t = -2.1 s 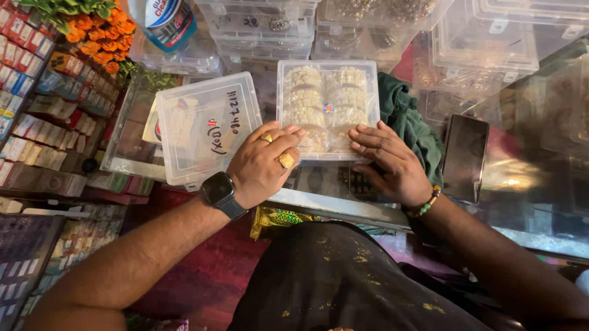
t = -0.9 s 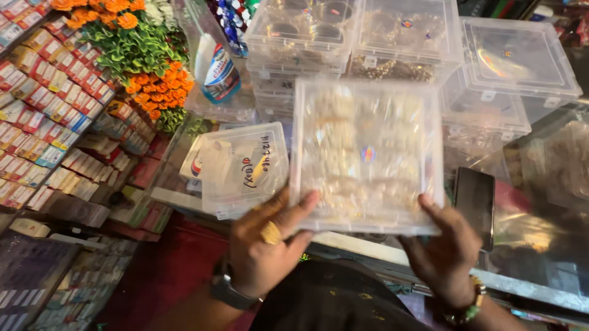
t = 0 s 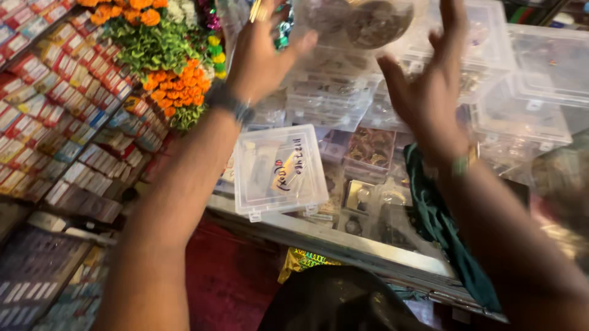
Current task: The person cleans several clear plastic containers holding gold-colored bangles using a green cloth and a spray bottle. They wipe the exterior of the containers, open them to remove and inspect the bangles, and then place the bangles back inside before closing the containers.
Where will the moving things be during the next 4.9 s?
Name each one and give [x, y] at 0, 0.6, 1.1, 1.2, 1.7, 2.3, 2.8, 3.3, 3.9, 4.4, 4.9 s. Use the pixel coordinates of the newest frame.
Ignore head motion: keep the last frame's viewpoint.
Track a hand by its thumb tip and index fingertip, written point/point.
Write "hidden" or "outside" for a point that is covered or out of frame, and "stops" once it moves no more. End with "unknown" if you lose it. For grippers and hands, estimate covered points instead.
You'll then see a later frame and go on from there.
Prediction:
empty clear box with black handwriting: [280, 170] [290, 168] [294, 170] [297, 169] [465, 181] outside outside stops
dark green cloth: [440, 225] [440, 225] [440, 225] [440, 225] [440, 225] [440, 225] [486, 194] outside outside outside [407, 192]
deep clear box of gold bangles: hidden hidden hidden hidden outside outside outside outside outside [512, 200] [479, 211]
left hand: [309, 42]/outside [275, 217]/[259, 177] [278, 212]/[266, 174] [279, 212]/[267, 175] [408, 243]/[422, 204] outside [537, 221]/[530, 188] outside outside [491, 209]/[464, 175] [418, 222]/[396, 174]
right hand: [381, 58]/[442, 2] [316, 219]/[326, 174] [321, 214]/[328, 179] [321, 213]/[329, 178] [477, 266]/[557, 252] outside [520, 241]/[557, 200] outside outside outside [448, 219]/[465, 184]

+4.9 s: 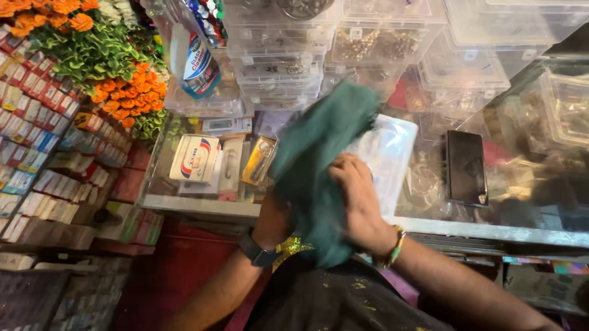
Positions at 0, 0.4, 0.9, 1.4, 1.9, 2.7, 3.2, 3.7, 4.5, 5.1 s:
dark green cloth: [318, 161] [337, 148] [382, 114] [346, 132] [315, 184] [320, 142] [330, 115] [276, 116] [262, 178] [253, 167]
deep clear box of gold bangles: [373, 161] [299, 156] [300, 158] [302, 152] [289, 151] [263, 158] [259, 147] [220, 157] [230, 162] [259, 146]
left hand: [314, 195]/[287, 153] [287, 217]/[261, 163] [274, 212]/[230, 169] [283, 206]/[235, 161] [255, 195]/[241, 170] [244, 187]/[222, 156] [243, 192]/[251, 174] [210, 206]/[231, 185] [219, 172]/[214, 160] [394, 270]/[388, 229]
right hand: [341, 182]/[341, 146] [339, 150]/[352, 113] [394, 98]/[400, 78] [356, 83]/[348, 84] [307, 216]/[295, 200] [321, 146]/[318, 124] [301, 159]/[312, 128] [259, 164]/[259, 127] [252, 122]/[239, 108] [404, 218]/[402, 219]

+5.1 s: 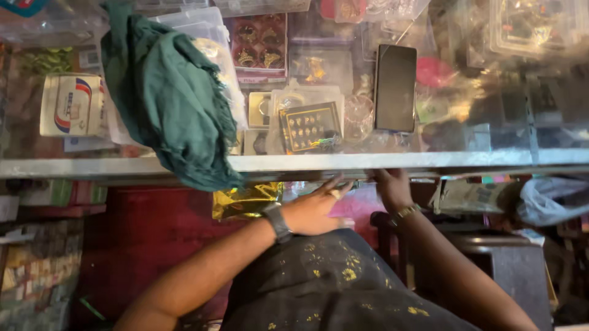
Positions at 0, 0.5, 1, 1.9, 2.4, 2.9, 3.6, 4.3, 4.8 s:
shallow clear box with earring cards: [308, 118] [308, 118] [324, 118] [406, 171] [390, 174] [294, 110] [310, 116] [319, 132] [318, 131]
wrapped textured gold bangle set: hidden hidden hidden hidden [365, 145] [329, 88] [329, 88] [328, 92] [361, 101]
black and gold packet of studs: [310, 127] [308, 124] [347, 66] [347, 66] [347, 66] [347, 66] hidden hidden hidden
left hand: [350, 223]/[350, 180] [361, 192]/[341, 163] [367, 198]/[354, 169] [372, 236]/[385, 212] [350, 221]/[360, 181] [306, 181]/[323, 151] [305, 165]/[322, 148] [301, 46]/[315, 22] [310, 71]/[316, 41]
right hand: [371, 169]/[369, 169] [325, 143]/[333, 128] [339, 145]/[345, 140] [428, 206]/[436, 195] [432, 222]/[429, 216] [362, 162]/[357, 166] [363, 154]/[363, 166] [323, 121]/[337, 62] [355, 105]/[364, 77]

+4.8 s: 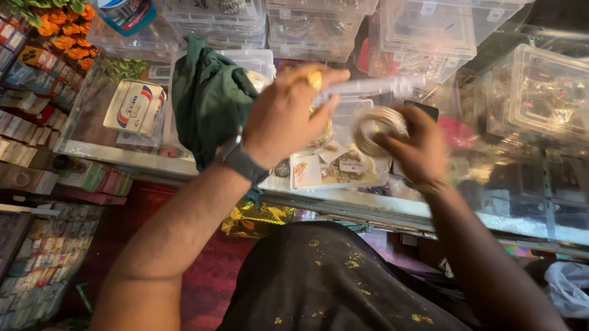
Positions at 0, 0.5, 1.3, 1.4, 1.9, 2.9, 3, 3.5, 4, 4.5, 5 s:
shallow clear box with earring cards: [337, 145] [336, 139] [334, 141] [335, 141] [352, 144] [338, 154] [339, 155] [356, 170] [422, 248] [402, 198] [304, 126]
wrapped textured gold bangle set: [379, 131] [401, 151] [341, 132] [341, 132] [505, 146] [399, 107] stops
wrapped gold bangle stack: [318, 133] [318, 133] [426, 106] [434, 104] [483, 92] [379, 81] stops
left hand: [336, 99]/[344, 75] [333, 86]/[330, 73] [338, 74]/[340, 65] [338, 74]/[341, 63] [321, 161]/[328, 145] [309, 211]/[299, 167] [308, 211]/[299, 167] [306, 233]/[304, 204] [356, 258]/[358, 244] [355, 249]/[357, 223] [363, 255]/[367, 228]
right hand: [373, 135]/[385, 111] [412, 130]/[393, 124] [321, 106]/[320, 97] [326, 106]/[325, 98] [498, 104]/[484, 110] [419, 170]/[407, 151] [394, 197]/[398, 164] [379, 242]/[392, 213] [415, 299]/[409, 283] [410, 242]/[406, 231] [365, 183]/[366, 176]

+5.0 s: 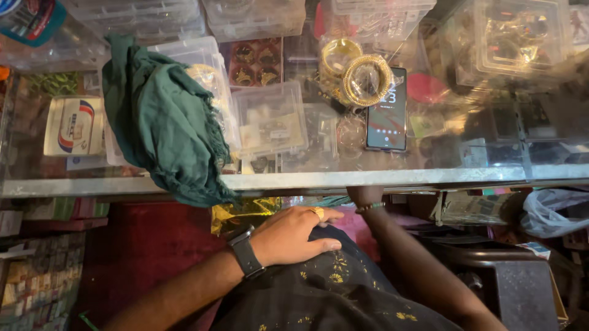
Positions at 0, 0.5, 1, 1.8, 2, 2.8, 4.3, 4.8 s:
dark green cloth: [166, 120] [166, 120] [166, 120] [166, 120] [166, 120] [178, 93] [174, 80] [155, 56]
deep clear box of gold bangles: [186, 92] [186, 92] [186, 92] [186, 92] [186, 92] [186, 92] [193, 121] [154, 115]
wrapped red bangle set: [351, 131] [350, 135] [378, 204] [390, 53] stops
left hand: [338, 247]/[341, 216] [342, 248]/[347, 215] [327, 182]/[329, 148] [360, 197]/[363, 165] [315, 186]/[313, 164] [65, 120]/[27, 98] [162, 178]/[88, 141] [123, 142]/outside
right hand: [345, 166]/[345, 159] [334, 149]/[338, 138] [377, 227]/[378, 196] [415, 93]/[421, 65] [342, 151]/[342, 143] [164, 61]/[165, 24] [147, 32]/[151, 21] [177, 97]/[165, 72]

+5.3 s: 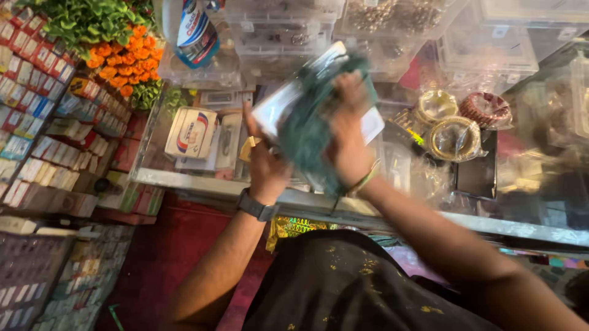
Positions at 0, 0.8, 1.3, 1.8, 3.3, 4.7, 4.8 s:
dark green cloth: [318, 120] [372, 79] [375, 116] [398, 97] [323, 189] [362, 167] [382, 131]
deep clear box of gold bangles: [313, 109] [315, 142] [335, 159] [329, 143] [273, 122] [281, 148] [303, 136]
left hand: [295, 143]/[248, 110] [321, 174]/[265, 130] [337, 196]/[295, 147] [339, 178]/[286, 132] [251, 166]/[267, 146] [240, 175]/[246, 150] [264, 176]/[254, 155]
right hand: [336, 141]/[330, 115] [343, 99]/[350, 68] [347, 96]/[354, 80] [395, 117]/[414, 93] [337, 185]/[332, 161] [354, 169]/[353, 143] [346, 156]/[348, 132]

